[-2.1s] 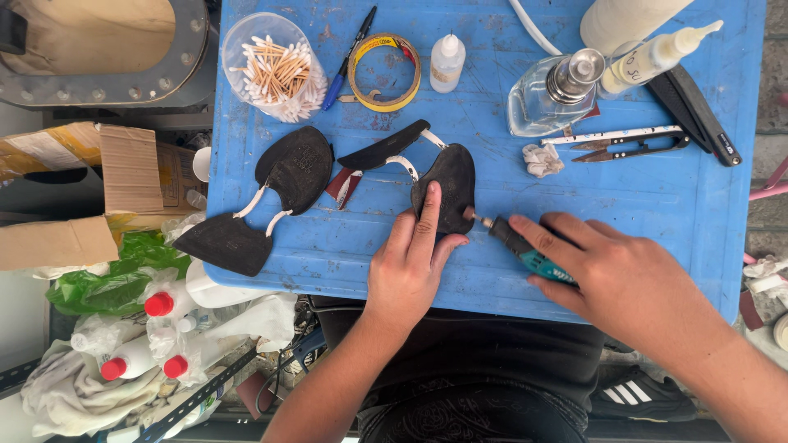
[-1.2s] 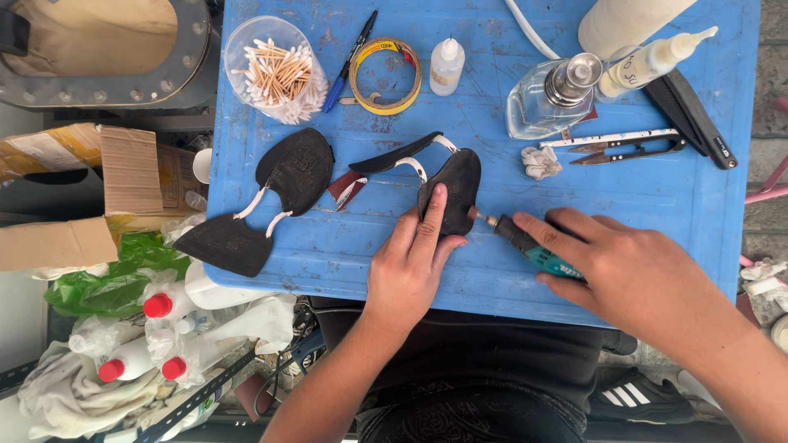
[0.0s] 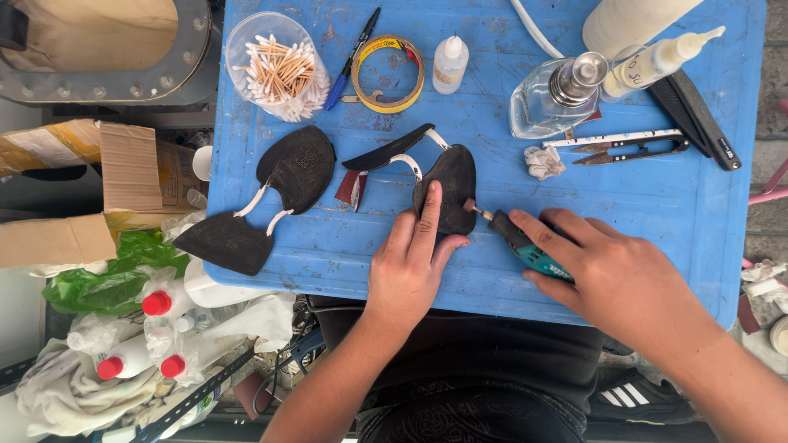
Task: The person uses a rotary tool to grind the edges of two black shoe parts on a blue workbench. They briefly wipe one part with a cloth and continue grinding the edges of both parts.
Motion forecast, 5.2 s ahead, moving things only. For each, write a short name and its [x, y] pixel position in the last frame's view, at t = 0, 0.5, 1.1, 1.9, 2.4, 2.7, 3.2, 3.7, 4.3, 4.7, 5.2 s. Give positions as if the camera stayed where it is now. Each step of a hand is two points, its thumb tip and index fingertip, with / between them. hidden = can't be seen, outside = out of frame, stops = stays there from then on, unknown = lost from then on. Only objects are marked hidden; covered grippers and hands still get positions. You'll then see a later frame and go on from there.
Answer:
teal and black rotary tool: [532, 251] [541, 256] [542, 253] [519, 244] [511, 266] [510, 272] [513, 254] [514, 252] [513, 258] [509, 275] [518, 260]
left hand: [470, 245]/[435, 185] [471, 242]/[440, 176] [426, 258]/[436, 179] [449, 262]/[429, 176] [450, 263]/[430, 177] [450, 263]/[430, 177] [456, 267]/[430, 177] stops
right hand: [527, 280]/[513, 211] [543, 285]/[515, 219] [539, 287]/[516, 218] [521, 281]/[499, 213] [523, 293]/[491, 228] [517, 299]/[485, 233] [521, 289]/[495, 222] [522, 289]/[498, 222] [524, 294]/[488, 228] [513, 302]/[481, 236] [524, 293]/[493, 227]

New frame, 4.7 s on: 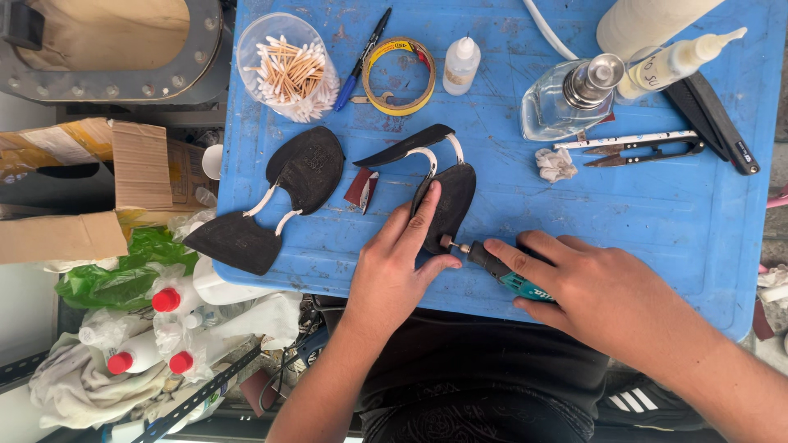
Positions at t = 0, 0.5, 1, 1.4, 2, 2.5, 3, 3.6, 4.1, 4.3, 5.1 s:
teal and black rotary tool: [517, 278] [526, 263] [526, 261] [536, 247] [538, 265] [544, 249] [536, 261] [558, 254] [556, 248] [555, 236] [532, 276]
left hand: [464, 268]/[436, 182] [468, 270]/[435, 183] [467, 270]/[437, 184] [469, 274]/[437, 180] [464, 274]/[451, 177] [463, 277]/[451, 175] [455, 276]/[456, 178] [471, 273]/[467, 173] [465, 270]/[468, 169] [453, 275]/[457, 179] [456, 283]/[452, 180]
right hand: [521, 305]/[490, 238] [533, 296]/[502, 229] [538, 299]/[506, 231] [541, 281]/[519, 212] [544, 296]/[512, 230] [550, 287]/[522, 222] [546, 290]/[515, 222] [559, 279]/[532, 216] [560, 274]/[537, 212] [556, 267]/[536, 205] [542, 304]/[508, 236]

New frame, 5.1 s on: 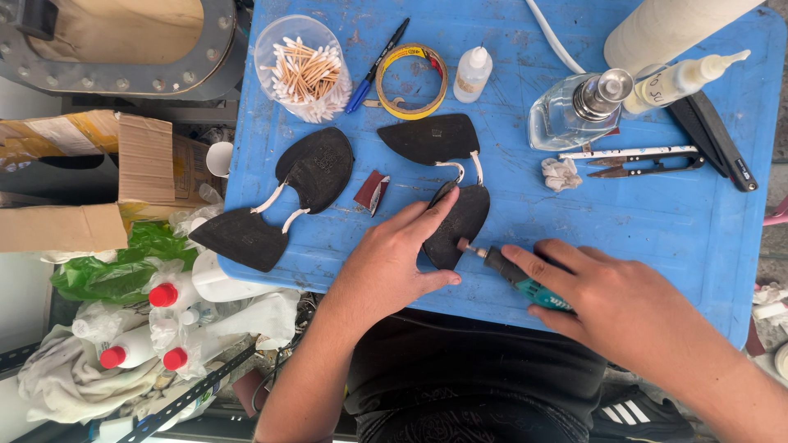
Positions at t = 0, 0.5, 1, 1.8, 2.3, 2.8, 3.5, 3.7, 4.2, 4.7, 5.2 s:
teal and black rotary tool: [532, 283] [559, 272] [608, 284] [606, 285] [560, 271] [556, 277] [563, 271] stops
black two-piece shoe sole with white links: [448, 182] [434, 179] [430, 194] [434, 212] [424, 219] [425, 220] stops
left hand: [456, 288]/[457, 185] [461, 287]/[430, 187] [465, 264]/[454, 219] [491, 200]/[472, 192] [468, 201]/[469, 190] [474, 208]/[474, 193] [479, 215]/[479, 198] [486, 223]/[487, 200] [492, 228]/[491, 205] [489, 219]/[489, 200] [480, 216]/[479, 201]
right hand: [541, 311]/[509, 243] [550, 312]/[537, 227] [613, 289]/[570, 230] [606, 285]/[582, 213] [543, 308]/[538, 232] [547, 308]/[533, 235] [551, 306]/[538, 232] [560, 305]/[542, 231] stops

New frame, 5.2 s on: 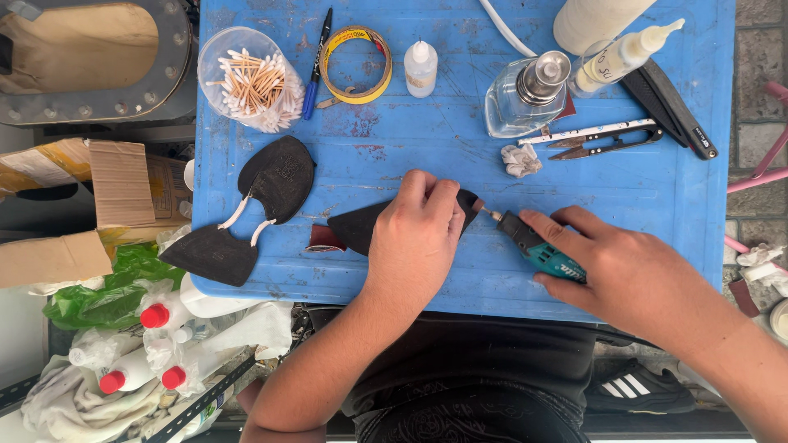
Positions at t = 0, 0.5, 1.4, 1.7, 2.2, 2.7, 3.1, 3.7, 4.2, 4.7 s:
teal and black rotary tool: [545, 253] [542, 261] [547, 264] [564, 261] [543, 252] [518, 242] [509, 243] [507, 249] [511, 243] [514, 241]
black two-piece shoe sole with white links: [404, 221] [401, 220] [400, 222] [379, 218] [392, 212] [401, 214] stops
left hand: [454, 209]/[450, 194] [450, 202]/[445, 184] [449, 207]/[445, 187] [426, 202]/[424, 183] [430, 211]/[436, 198] [433, 198]/[420, 184] [431, 194]/[422, 182] [425, 192]/[418, 184] [431, 195]/[419, 186] [434, 195]/[418, 184]
right hand: [539, 289]/[522, 216] [537, 291]/[516, 221] [536, 300]/[513, 226] [554, 300]/[533, 221] [527, 289]/[506, 213] [509, 273]/[483, 204] [504, 274]/[478, 206] [504, 279]/[478, 212] [506, 277]/[482, 210] [506, 276]/[484, 207]

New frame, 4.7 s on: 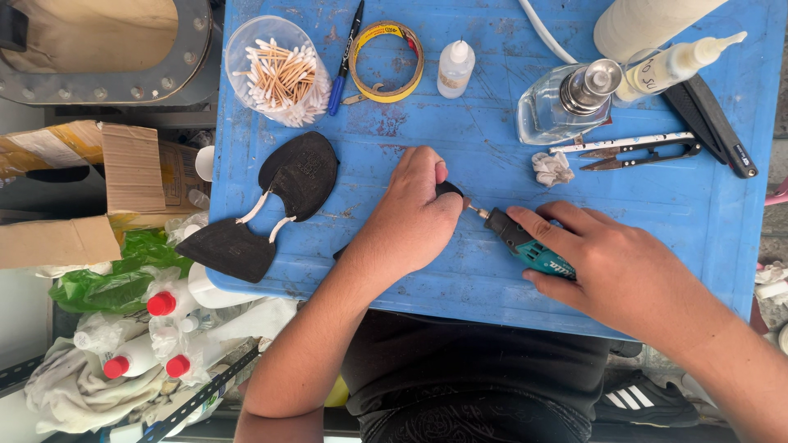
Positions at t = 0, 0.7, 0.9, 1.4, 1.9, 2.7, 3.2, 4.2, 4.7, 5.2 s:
teal and black rotary tool: [534, 250] [575, 261] [574, 263] [560, 262] [553, 252] [544, 256] [547, 251] [538, 263] [551, 252] [553, 254]
black two-piece shoe sole with white links: [416, 217] [417, 232] [413, 239] [412, 248] stops
left hand: [454, 198]/[437, 186] [439, 204]/[446, 191] [424, 203]/[423, 192] [456, 207]/[453, 195] stops
right hand: [524, 285]/[505, 214] [560, 300]/[542, 219] [559, 300]/[538, 223] [548, 299]/[523, 221] [543, 284]/[518, 211] [548, 287]/[514, 217] [552, 284]/[518, 216] [545, 291]/[515, 225] [557, 282]/[523, 213] [561, 283]/[519, 216]

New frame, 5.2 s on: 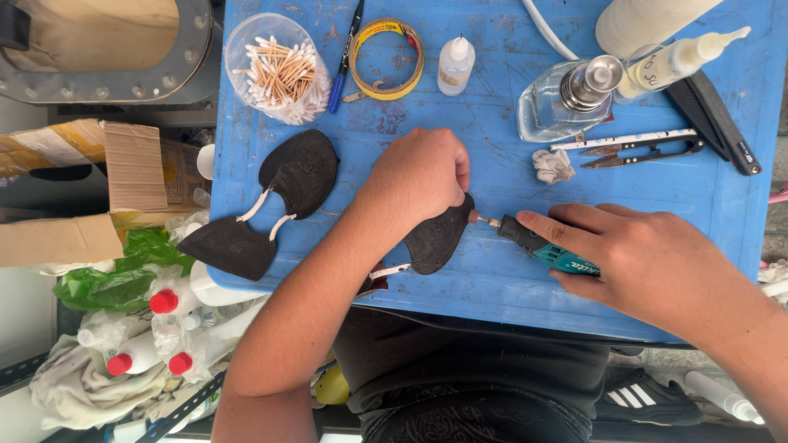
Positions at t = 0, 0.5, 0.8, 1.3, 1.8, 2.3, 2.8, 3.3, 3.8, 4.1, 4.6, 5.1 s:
teal and black rotary tool: [554, 252] [549, 255] [549, 253] [549, 255] [542, 260] [538, 269] [545, 261] [540, 273] [536, 278] [542, 270] [545, 261] [539, 273]
left hand: [452, 203]/[457, 190] [455, 203]/[458, 190] [453, 199]/[457, 190] [451, 195]/[458, 189] [451, 199]/[452, 190] [459, 202]/[459, 193] [468, 205]/[466, 195] [466, 203]/[462, 197] stops
right hand: [562, 281]/[520, 214] [556, 285]/[519, 220] [560, 287]/[518, 220] [559, 287]/[518, 221] [551, 291]/[515, 223] [549, 297]/[510, 232] [554, 296]/[516, 229] [552, 299]/[515, 232] [545, 303]/[508, 238] [549, 299]/[517, 233] [554, 297]/[518, 232] [548, 301]/[515, 236]

